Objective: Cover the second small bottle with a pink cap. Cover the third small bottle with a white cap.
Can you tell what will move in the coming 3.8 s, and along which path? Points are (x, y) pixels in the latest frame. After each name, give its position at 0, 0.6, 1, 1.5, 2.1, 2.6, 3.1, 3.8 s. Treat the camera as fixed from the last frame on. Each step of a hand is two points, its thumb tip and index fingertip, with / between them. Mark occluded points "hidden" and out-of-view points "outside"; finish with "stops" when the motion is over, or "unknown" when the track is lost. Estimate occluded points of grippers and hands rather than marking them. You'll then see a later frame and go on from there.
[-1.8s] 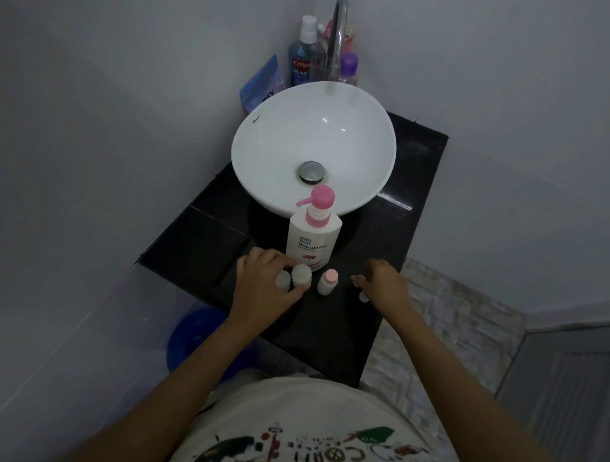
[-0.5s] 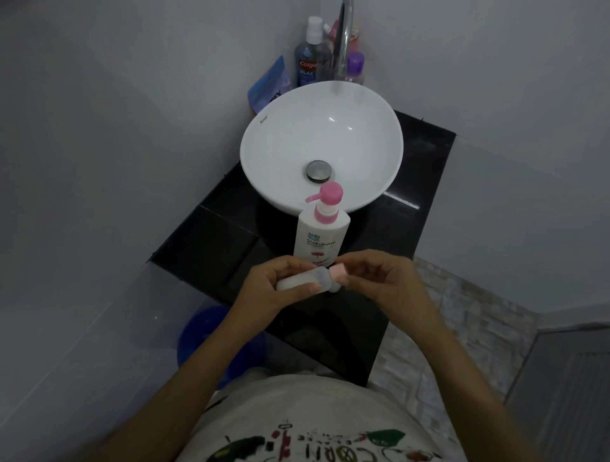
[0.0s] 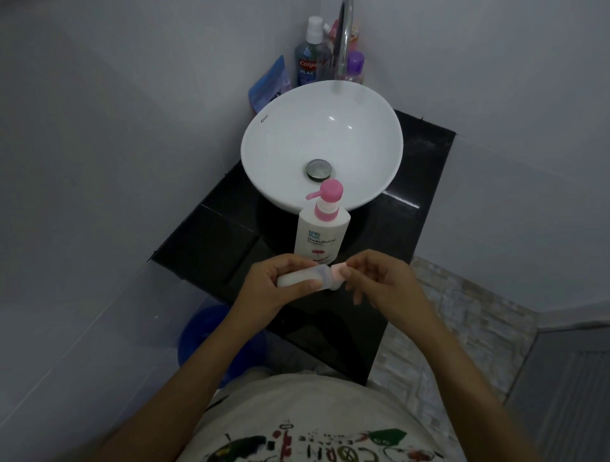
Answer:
small translucent bottle: (306, 279) (308, 281) (309, 283) (311, 284) (316, 291) (325, 284) (332, 279) (334, 284)
small translucent bottle: (292, 276) (292, 276) (292, 276) (292, 276) (292, 276) (292, 276) (292, 276) (277, 268)
left hand: (318, 284)/(319, 266) (321, 285)/(322, 266) (321, 287)/(323, 269) (322, 289)/(322, 271) (323, 307)/(316, 275) (277, 291)/(273, 277) (289, 293)/(280, 267) (280, 276)/(272, 257)
right hand: (341, 268)/(340, 272) (346, 271)/(341, 264) (344, 278)/(338, 274) (348, 273)/(342, 268) (338, 283)/(335, 272) (321, 279)/(325, 274) (329, 271)/(337, 255) (371, 288)/(376, 291)

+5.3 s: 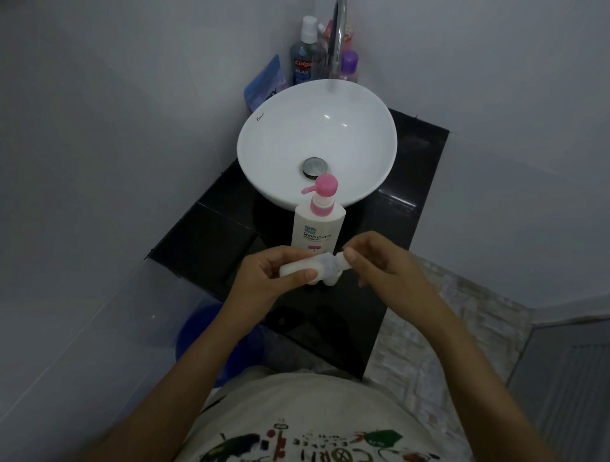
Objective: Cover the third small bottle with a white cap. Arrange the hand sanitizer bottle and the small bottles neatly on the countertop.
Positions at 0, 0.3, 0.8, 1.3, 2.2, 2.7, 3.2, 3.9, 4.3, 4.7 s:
white sanitizer bottle with pink pump: (318, 224) (318, 224) (318, 224) (318, 224) (318, 224) (318, 224) (316, 223) (180, 198) (159, 203) (155, 200)
small translucent bottle: (308, 268) (307, 267) (307, 267) (310, 270) (292, 277) (296, 274) stops
small white cap: (343, 261) (342, 260) (341, 260) (346, 262) (295, 261) stops
left hand: (310, 273)/(313, 255) (310, 272)/(313, 253) (308, 271)/(312, 253) (311, 274)/(315, 256) (298, 284)/(293, 266) (293, 291)/(292, 260) (307, 236)/(304, 207) (181, 213)/(161, 200) (159, 214)/(143, 206) (156, 209)/(138, 198)
right hand: (345, 252)/(343, 255) (343, 251)/(342, 253) (342, 254)/(340, 259) (342, 265)/(339, 254) (340, 259)/(346, 255) (345, 258)/(353, 248) (329, 236)/(326, 210) (204, 203)/(190, 187) (180, 202)/(164, 188) (173, 200)/(161, 182)

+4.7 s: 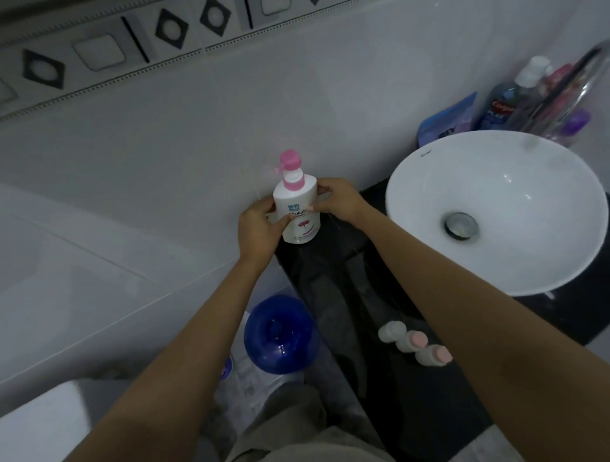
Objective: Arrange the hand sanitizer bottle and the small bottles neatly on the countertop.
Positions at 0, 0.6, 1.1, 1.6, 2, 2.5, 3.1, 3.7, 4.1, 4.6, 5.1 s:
small bottle with pink cap: (411, 342) (411, 342) (411, 341) (353, 272) (316, 243) stops
small translucent bottle: (429, 356) (429, 356) (429, 356) (429, 356) (429, 356) (429, 356) (429, 356) (429, 356) (428, 357) (380, 292) (333, 239)
small pink cap: (443, 354) (443, 354) hidden hidden hidden hidden hidden hidden (443, 354) (393, 283) (334, 227)
small translucent bottle: (390, 332) (390, 332) (390, 331) (321, 265) (298, 252) stops
small white cap: (397, 328) (397, 328) (396, 325) (319, 255) (297, 245) stops
left hand: (295, 213)/(285, 197) (390, 335)/(390, 298) (392, 344)/(397, 326) (325, 270)/(319, 257) (304, 257)/(297, 251) (305, 252)/(298, 242) (304, 259)/(294, 243) (347, 304)/(345, 283) (342, 344)/(342, 324) (337, 332)/(333, 313) (337, 340)/(338, 312)
right hand: (311, 210)/(308, 189) (422, 331)/(437, 315) (412, 346)/(418, 340) (349, 274)/(358, 267) (317, 247)/(320, 238) (319, 244)/(319, 236) (318, 244)/(321, 237) (388, 290)/(394, 273) (427, 364)/(453, 342) (377, 297)/(386, 290) (331, 239)/(338, 239)

